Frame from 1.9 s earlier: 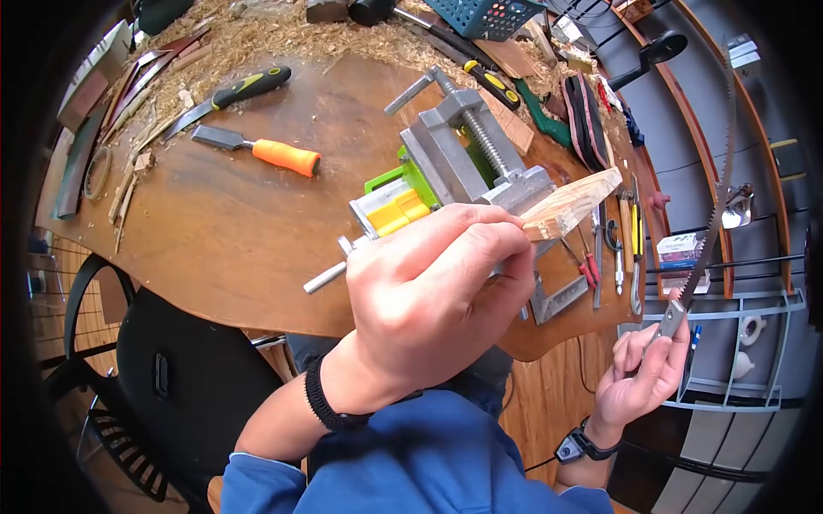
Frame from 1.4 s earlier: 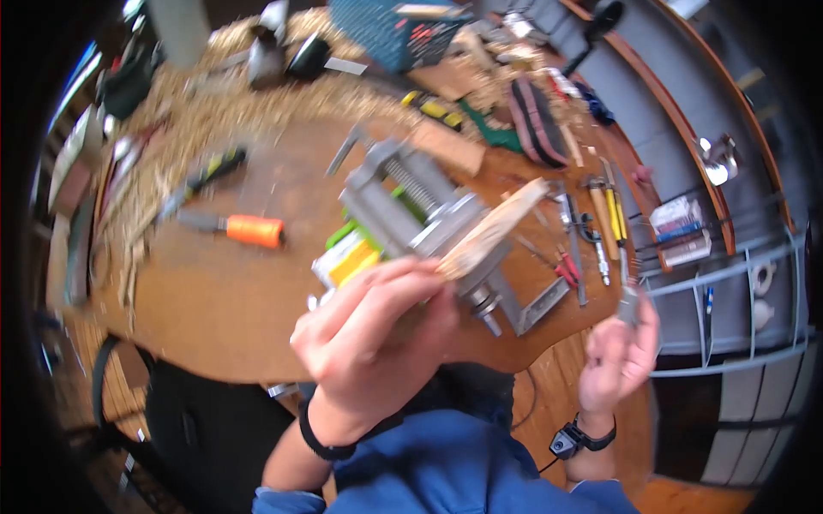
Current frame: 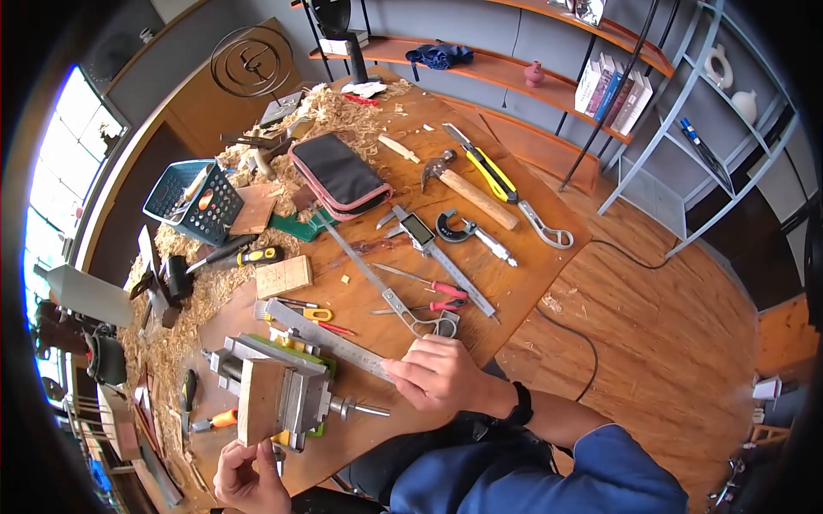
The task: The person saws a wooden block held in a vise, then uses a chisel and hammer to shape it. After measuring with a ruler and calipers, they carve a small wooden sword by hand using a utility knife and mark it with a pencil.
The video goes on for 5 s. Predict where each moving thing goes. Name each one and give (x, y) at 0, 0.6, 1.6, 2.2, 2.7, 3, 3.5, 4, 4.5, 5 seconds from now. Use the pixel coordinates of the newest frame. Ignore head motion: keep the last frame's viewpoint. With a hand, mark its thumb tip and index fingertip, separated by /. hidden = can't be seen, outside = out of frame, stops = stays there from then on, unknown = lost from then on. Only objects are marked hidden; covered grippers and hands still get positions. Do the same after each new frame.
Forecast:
left hand: (257, 441)/(253, 448) (279, 440)/(259, 440) (309, 458)/(255, 424) (302, 444)/(255, 416) (288, 461)/(242, 428) (292, 458)/(246, 428) (318, 452)/(241, 428) (285, 457)/(229, 331) (225, 399)/(207, 357) (184, 370)/(194, 363)
right hand: (397, 372)/(390, 365) (396, 372)/(386, 362) (413, 351)/(402, 345) (490, 263)/(489, 252) (430, 319)/(426, 310) (413, 336)/(406, 327) (356, 375)/(347, 366) (362, 377)/(373, 377) (288, 428)/(257, 378) (265, 432)/(221, 392)

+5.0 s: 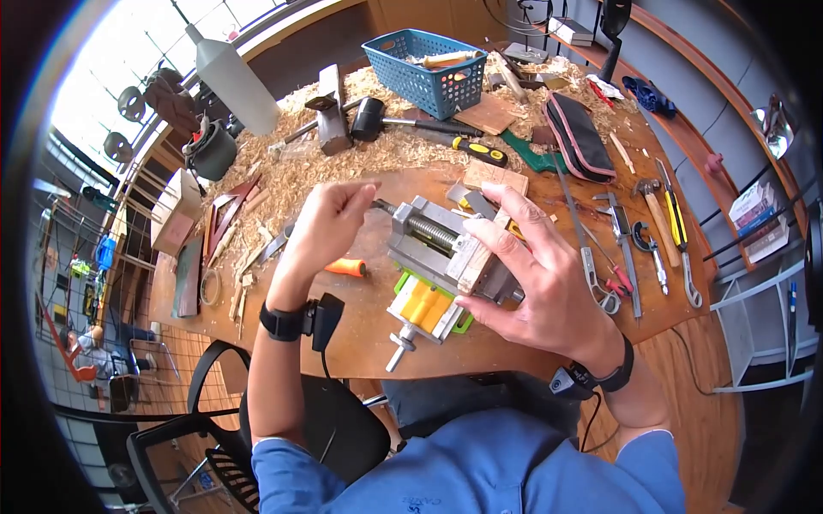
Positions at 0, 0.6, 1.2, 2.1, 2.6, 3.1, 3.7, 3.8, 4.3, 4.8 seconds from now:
wooden block with saw cuts: (482, 254) (480, 252) (515, 228) (494, 237) (453, 261) (462, 255) stops
grey, yellow and green vise: (440, 261) (440, 261) (440, 261) (463, 254) (451, 265) stops
left hand: (372, 188)/(375, 192) (358, 178)/(376, 199) (478, 317)/(425, 220) (487, 296)/(467, 233) (452, 315)/(445, 222) (439, 285)/(432, 234) (435, 279)/(440, 237) (435, 280)/(439, 237) (415, 153)/(419, 168) (417, 145)/(419, 158)
right hand: (472, 293)/(476, 225) (471, 293)/(474, 225) (528, 227)/(506, 194) (511, 223)/(490, 233) (501, 274)/(490, 235) (510, 263)/(508, 245) (510, 260)/(508, 242) (511, 260)/(508, 241) (509, 260)/(504, 238) (510, 258)/(510, 242)

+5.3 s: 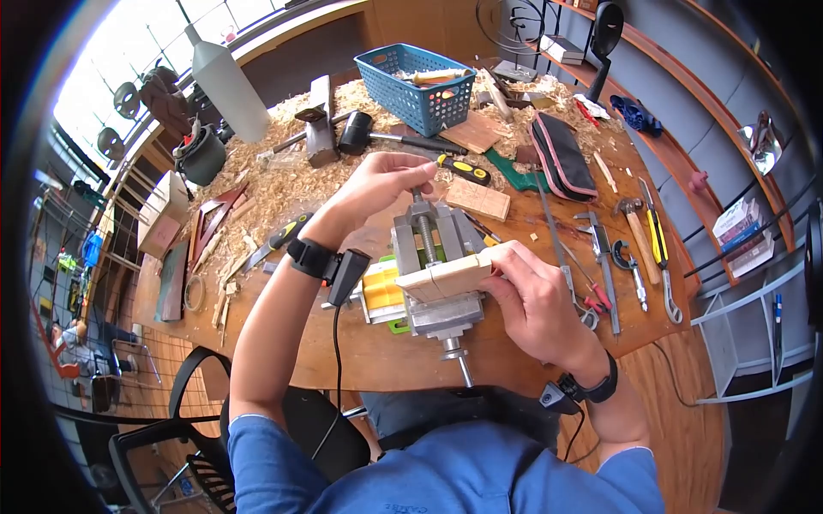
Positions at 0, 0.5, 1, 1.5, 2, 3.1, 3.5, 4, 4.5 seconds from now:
thin pointed wood sliver with pencil marks: hidden hidden hidden hidden hidden hidden hidden (216, 243) (253, 205)
left hand: (433, 167)/(432, 173) (434, 189)/(441, 181) (468, 166)/(441, 190) (472, 176)/(447, 194) (455, 171)/(446, 184) (201, 243)/(201, 243) (233, 274)/(228, 270) (209, 267)/(209, 260) (257, 223)/(264, 206)
right hand: (488, 280)/(484, 261) (486, 280)/(484, 262) (488, 281)/(484, 258) (488, 282)/(484, 259) (486, 280)/(486, 264) (608, 294)/(607, 294) (599, 299)/(599, 299) (612, 302)/(613, 299) (608, 302)/(606, 296)

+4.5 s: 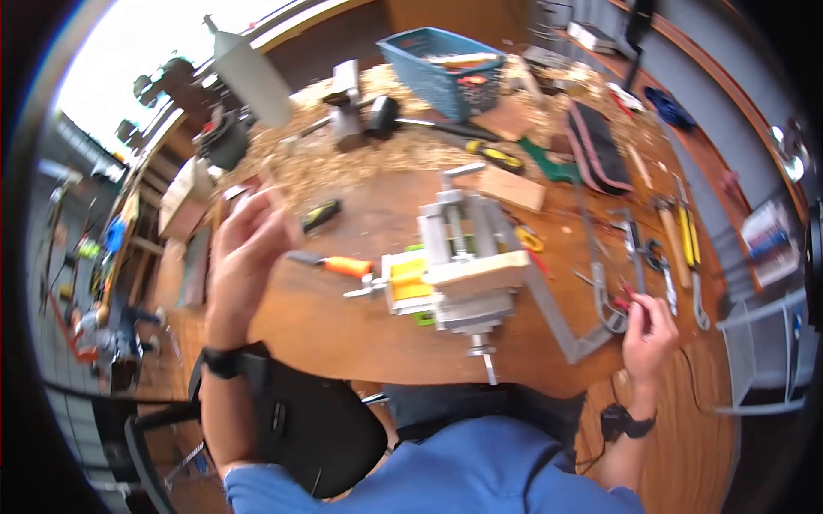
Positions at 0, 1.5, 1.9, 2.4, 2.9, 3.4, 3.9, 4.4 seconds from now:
thin pointed wood sliver with pencil marks: (274, 193) (539, 345) (529, 341) (518, 339) (516, 340) (492, 345) (495, 335) (494, 339)
left hand: (278, 212)/(286, 194) (521, 402)/(537, 353) (496, 366)/(491, 348) (481, 361)/(457, 316) (471, 357)/(450, 322) (466, 339)/(463, 302) (492, 381)/(495, 351) (491, 391)/(498, 349)
right hand: (639, 304)/(637, 298) (592, 318)/(586, 300) (605, 333)/(598, 323) (593, 331)/(594, 327) (594, 334)/(589, 334) (495, 403)/(492, 376) (486, 402)/(485, 381) (486, 403)/(496, 386)

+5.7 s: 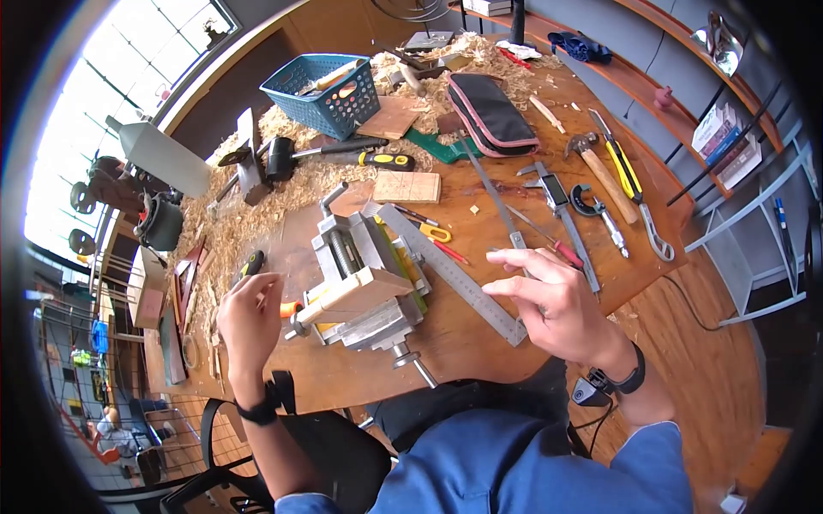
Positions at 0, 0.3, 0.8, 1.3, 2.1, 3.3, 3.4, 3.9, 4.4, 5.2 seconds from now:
wooden block with saw cuts: (354, 296) (354, 296) (354, 296) (354, 296) (354, 296) (354, 296) (354, 296) (354, 296) (348, 286) (286, 217)
grey, yellow and green vise: (360, 289) (360, 289) (360, 289) (360, 289) (360, 289) (360, 289) (360, 289) (360, 289) (358, 278) (309, 234)
thin pointed wood sliver with pencil marks: hidden (292, 277) (286, 278) (286, 278) (286, 278) hidden hidden (343, 381) (402, 367) (334, 298)
large yellow and black utility knife: (621, 162) (621, 162) (621, 162) (621, 162) (621, 162) (621, 162) (621, 162) (621, 162) (628, 145) (580, 102)
orange-handled chisel: (285, 310) (285, 310) (285, 310) (285, 310) (285, 310) (285, 310) (285, 310) (285, 310) (285, 310) (241, 289)
flat rectangular wooden block: (406, 188) (406, 188) (406, 188) (406, 188) (406, 188) (406, 188) (406, 188) (406, 188) (406, 188) (388, 195)
dark brown pencil: (419, 218) (419, 218) (419, 218) (430, 215) (450, 208) (434, 207) (444, 227) stops
small yellow-handled brush: (431, 231) (431, 231) (431, 231) (431, 231) (431, 231) (431, 231) (431, 231) (431, 231) (431, 231) (354, 191)
left hand: (276, 287)/(275, 282) (276, 282)/(270, 290) (303, 349)/(311, 348) (307, 349)/(292, 316) (271, 333)/(270, 330) (289, 281)/(284, 275) (277, 278)/(277, 271) (365, 371)/(359, 359) (407, 356)/(406, 344) (332, 303)/(332, 290)
right hand: (515, 295)/(499, 290) (508, 294)/(498, 287) (443, 225)/(433, 225) (421, 220)/(420, 215) (460, 219)/(451, 205) (454, 231)/(458, 212) (475, 230)/(478, 211) (623, 163)/(631, 154) (633, 165)/(637, 145) (581, 122)/(588, 115)

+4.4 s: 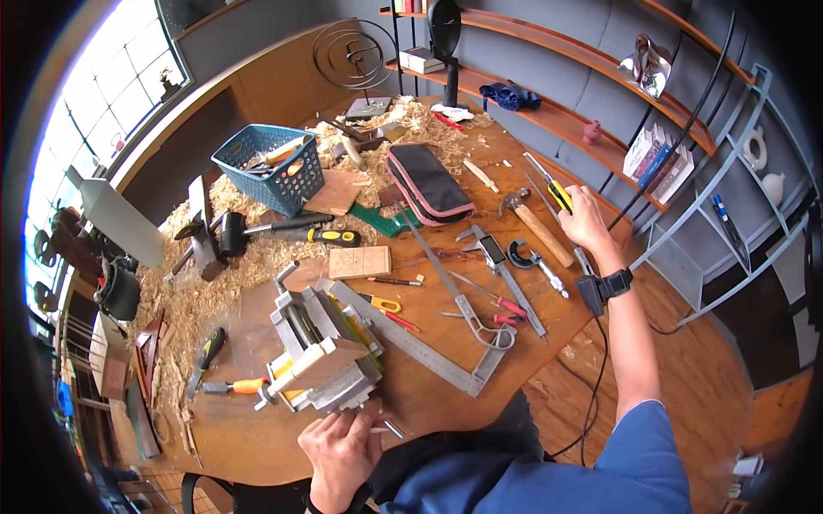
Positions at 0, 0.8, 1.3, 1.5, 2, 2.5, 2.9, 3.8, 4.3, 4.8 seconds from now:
wooden block with saw cuts: (316, 364) (250, 300) (244, 305) stops
grey, yellow and green vise: (321, 353) (269, 313) stops
thin pointed wood sliver with pencil marks: (375, 429) (301, 373) (252, 382) (236, 384) (206, 387) stops
large yellow and black utility knife: (558, 193) (511, 161) (481, 153) (495, 143) (377, 258) (378, 359) (391, 406) (390, 417) (387, 415) (375, 416)
short pale wooden stick: (480, 173) (480, 173) (472, 165) (478, 158) (338, 284) (322, 375) (352, 408) (346, 408) (347, 407) (335, 413)
orange-handled chisel: (237, 385) (209, 366) (209, 359) stops
flat rectangular wooden block: (360, 262) (339, 271) (331, 272) stops
small yellow-handled brush: (378, 303) (307, 269) stops
left hand: (378, 419)/(376, 409) (301, 378)/(299, 366) (231, 403)/(226, 388) (208, 396)/(197, 378) (326, 310)/(344, 272) (311, 373)/(337, 351) (346, 434)/(358, 385) (353, 450)/(348, 385) (357, 425)/(345, 385) (349, 429)/(341, 406)
right hand: (565, 211)/(567, 191) (512, 180)/(519, 171) (481, 173)/(491, 170) (483, 167)/(490, 161) (340, 325)/(330, 283) (365, 388)/(364, 337) (390, 427)/(386, 385) (392, 439)/(390, 402) (389, 436)/(389, 398) (374, 440)/(374, 399)

